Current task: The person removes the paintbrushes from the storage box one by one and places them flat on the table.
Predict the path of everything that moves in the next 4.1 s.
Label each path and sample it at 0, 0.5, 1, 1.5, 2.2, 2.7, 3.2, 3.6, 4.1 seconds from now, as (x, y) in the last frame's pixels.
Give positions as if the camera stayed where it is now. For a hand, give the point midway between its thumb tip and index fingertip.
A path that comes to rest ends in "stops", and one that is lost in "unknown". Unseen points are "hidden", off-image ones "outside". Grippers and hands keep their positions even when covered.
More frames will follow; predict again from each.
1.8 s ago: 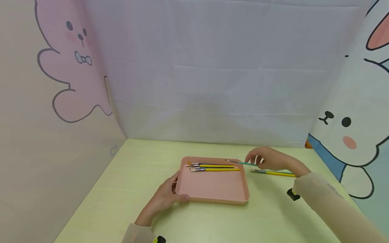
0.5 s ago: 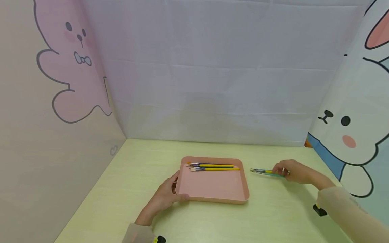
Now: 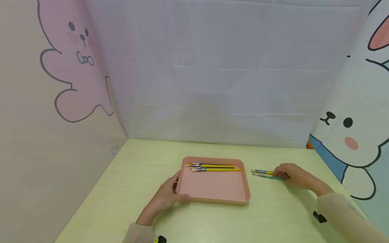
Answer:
right hand: (277, 178) (277, 177) (276, 174) (257, 164) (228, 159) (213, 164) (214, 168) (215, 172) (216, 173)

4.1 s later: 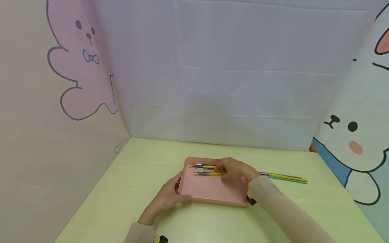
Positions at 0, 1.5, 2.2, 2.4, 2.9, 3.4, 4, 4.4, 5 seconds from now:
yellow flat paintbrush: (219, 173) (222, 172) (229, 167) (239, 169) (257, 170) (274, 175) (280, 178) (282, 180) (282, 181)
right hand: (219, 175) (221, 171) (235, 169) (243, 170) (259, 172) (275, 177) (284, 179) stops

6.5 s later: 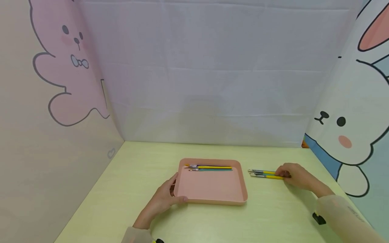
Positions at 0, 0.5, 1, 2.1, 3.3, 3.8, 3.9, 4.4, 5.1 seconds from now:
right hand: (278, 177) (279, 178) (280, 178) (271, 170) (218, 158) (212, 163) (210, 164) (208, 169) (208, 174)

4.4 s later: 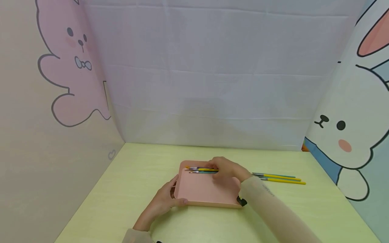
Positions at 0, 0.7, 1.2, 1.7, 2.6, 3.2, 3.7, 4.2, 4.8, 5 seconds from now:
thin teal paintbrush: (211, 173) (212, 174) (213, 175) (212, 176) (216, 172) (240, 168) (263, 171) (278, 180) (280, 183) (280, 183)
right hand: (208, 172) (209, 176) (210, 178) (212, 176) (215, 171) (239, 168) (261, 171) (277, 181) (280, 184) (279, 184)

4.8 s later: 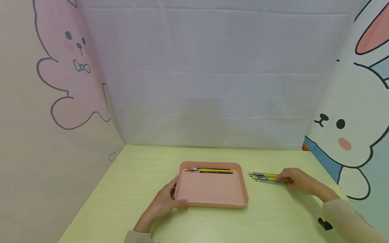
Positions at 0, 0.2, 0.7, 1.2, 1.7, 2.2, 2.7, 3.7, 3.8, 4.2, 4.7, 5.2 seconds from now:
right hand: (280, 183) (279, 184) (279, 183) (263, 176) (237, 169) (217, 169) (211, 172) (209, 174) (209, 174) (211, 175) stops

